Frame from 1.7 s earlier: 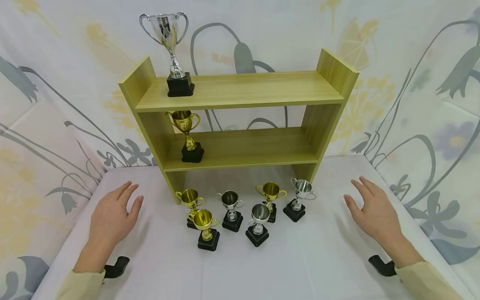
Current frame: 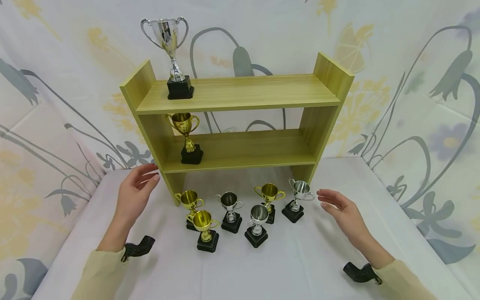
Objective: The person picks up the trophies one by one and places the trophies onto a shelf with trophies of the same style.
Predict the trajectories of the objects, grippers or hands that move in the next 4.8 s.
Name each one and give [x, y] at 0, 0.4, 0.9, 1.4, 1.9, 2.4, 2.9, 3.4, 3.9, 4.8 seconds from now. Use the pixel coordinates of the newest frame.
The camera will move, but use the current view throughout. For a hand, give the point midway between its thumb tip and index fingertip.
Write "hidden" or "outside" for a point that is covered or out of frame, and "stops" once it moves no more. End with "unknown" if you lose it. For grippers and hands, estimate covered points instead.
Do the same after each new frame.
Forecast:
left hand: [160, 169] [164, 166] [165, 163] [165, 160] stops
right hand: [320, 197] [315, 200] [310, 201] [306, 201] [302, 203] [301, 201] stops

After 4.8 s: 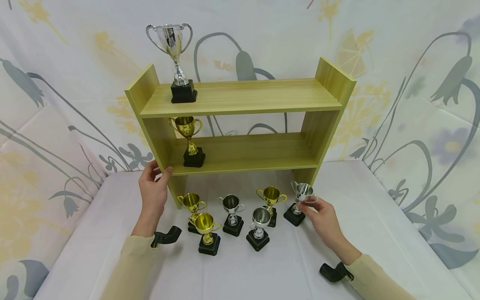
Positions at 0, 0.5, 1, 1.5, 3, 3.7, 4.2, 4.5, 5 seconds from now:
silver trophy with black base: [299, 203] [301, 203] [303, 201] [304, 199] [300, 186] [300, 184] [300, 181] [300, 178] [298, 174]
right hand: [300, 203] [302, 203] [304, 201] [305, 199] [302, 188] [301, 186] [301, 184] [300, 180] [299, 176]

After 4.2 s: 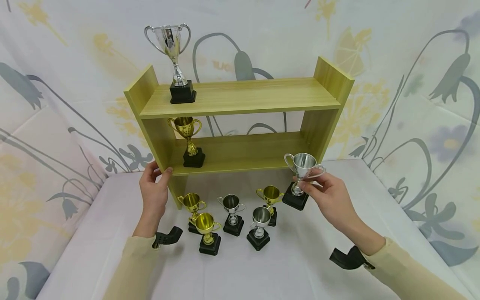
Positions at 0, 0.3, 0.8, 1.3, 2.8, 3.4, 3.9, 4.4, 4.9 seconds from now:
silver trophy with black base: [300, 180] [299, 177] [298, 173] [296, 166] [291, 140] [289, 129] [286, 120] [283, 111] [282, 103]
right hand: [301, 183] [300, 180] [299, 175] [296, 167] [295, 140] [292, 128] [289, 119] [286, 111] [284, 103]

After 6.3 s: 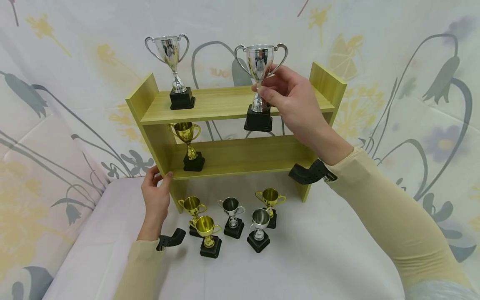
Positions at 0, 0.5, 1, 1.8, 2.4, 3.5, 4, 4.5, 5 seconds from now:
silver trophy with black base: [259, 87] [254, 78] [249, 72] [242, 68] [228, 69] [217, 69] stops
right hand: [261, 86] [256, 77] [251, 69] [242, 62] [230, 63] [218, 63] [217, 61] [223, 63] [238, 60]

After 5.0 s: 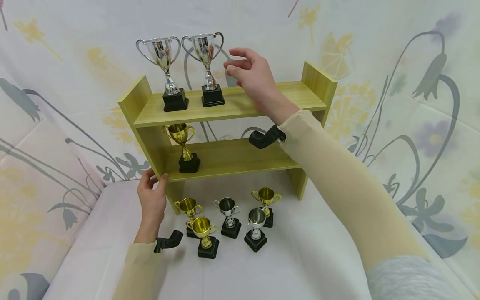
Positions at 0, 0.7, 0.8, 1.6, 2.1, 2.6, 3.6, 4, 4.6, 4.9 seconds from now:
right hand: [230, 60] [245, 60] [247, 61] [254, 66] [258, 71] [261, 81] [262, 105] [266, 124] [270, 141] [271, 147]

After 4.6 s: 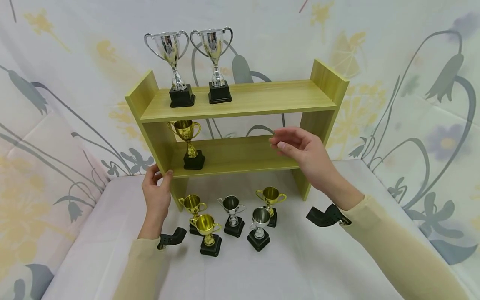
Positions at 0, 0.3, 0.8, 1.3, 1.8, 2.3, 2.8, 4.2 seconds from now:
right hand: [277, 140] [278, 147] [280, 157] [280, 171] [277, 188] [277, 203] [277, 213] [266, 229]

